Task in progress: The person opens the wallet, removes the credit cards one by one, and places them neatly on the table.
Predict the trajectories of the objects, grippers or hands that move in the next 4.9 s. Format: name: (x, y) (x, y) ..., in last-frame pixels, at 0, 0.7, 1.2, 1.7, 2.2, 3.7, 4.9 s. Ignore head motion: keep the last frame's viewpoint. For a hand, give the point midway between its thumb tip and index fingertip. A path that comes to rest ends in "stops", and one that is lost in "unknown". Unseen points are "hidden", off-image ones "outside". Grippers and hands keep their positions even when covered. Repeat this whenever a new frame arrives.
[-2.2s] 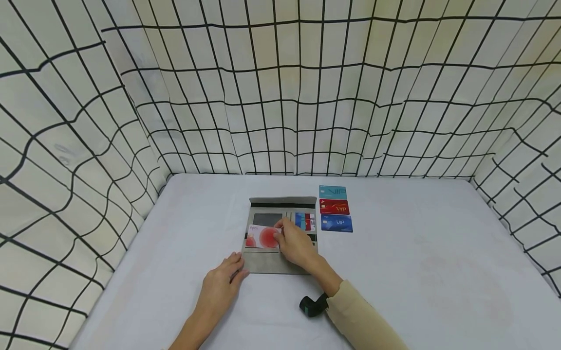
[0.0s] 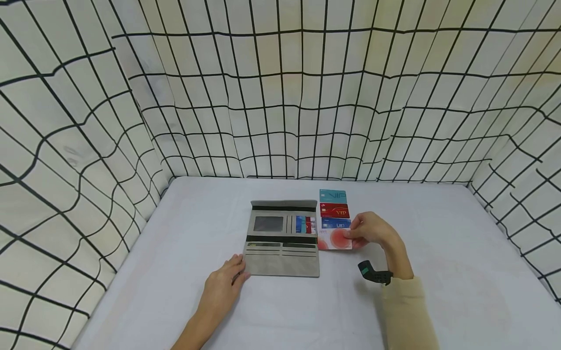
right hand: (335, 233) (339, 237) (339, 237) (336, 234) (325, 230) (302, 245) (299, 246)

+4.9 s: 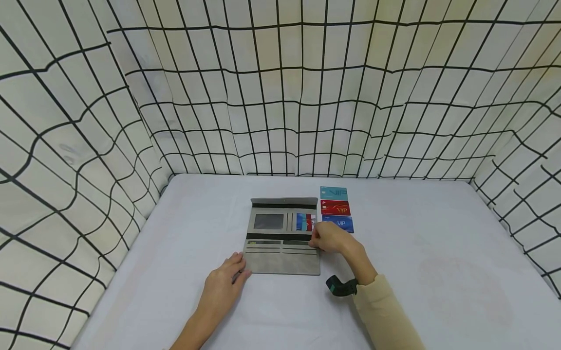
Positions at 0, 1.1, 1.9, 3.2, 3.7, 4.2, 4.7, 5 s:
plain black card: hidden (301, 245) (301, 239) (303, 230) (317, 225) (324, 226) (333, 244) (337, 253)
right hand: (300, 243) (293, 242) (296, 232) (298, 225) (312, 222) (322, 222) (331, 238) (335, 246)

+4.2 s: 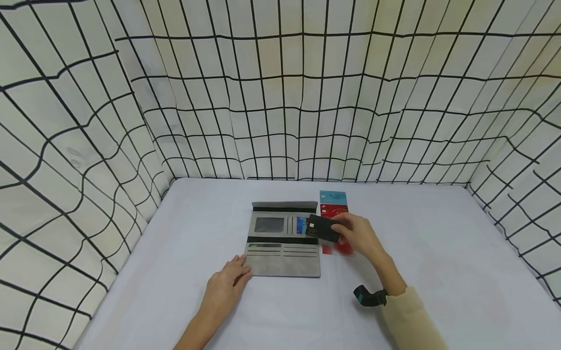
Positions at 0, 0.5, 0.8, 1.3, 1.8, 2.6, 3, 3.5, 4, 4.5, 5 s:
plain black card: (324, 228) (332, 246) (337, 256) (341, 268) stops
right hand: (321, 225) (331, 241) (335, 249) (337, 259) (340, 254) (341, 257) (341, 258) (339, 255) (322, 243) (290, 240) (271, 245)

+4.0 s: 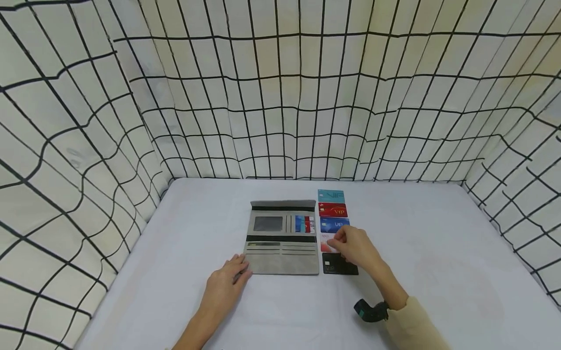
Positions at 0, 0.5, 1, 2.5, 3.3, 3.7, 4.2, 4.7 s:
right hand: (321, 241) (289, 239) (270, 244) (261, 241) (264, 236) (263, 238) (264, 233) (264, 232)

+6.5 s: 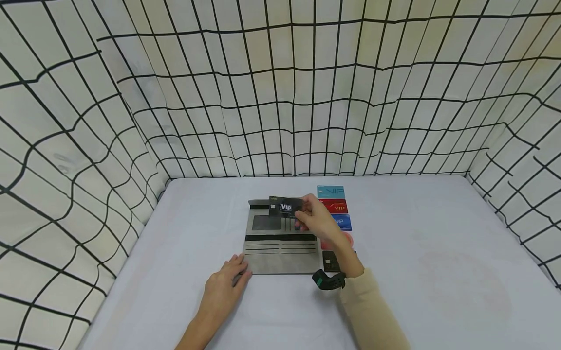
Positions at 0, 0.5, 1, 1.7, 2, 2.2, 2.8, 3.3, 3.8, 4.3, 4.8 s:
black VIP card: (286, 207) (311, 191) (341, 184) (358, 190) stops
right hand: (286, 208) (311, 195) (339, 189) (358, 194) (358, 191) (359, 192) (359, 195) stops

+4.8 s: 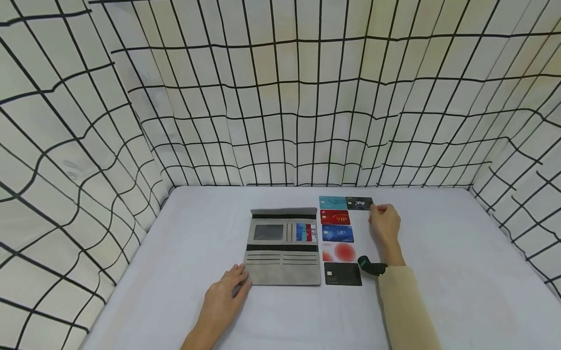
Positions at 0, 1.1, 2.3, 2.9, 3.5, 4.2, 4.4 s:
right hand: (364, 206) (353, 205) (305, 210) (290, 226) (288, 227) (290, 223) (292, 222)

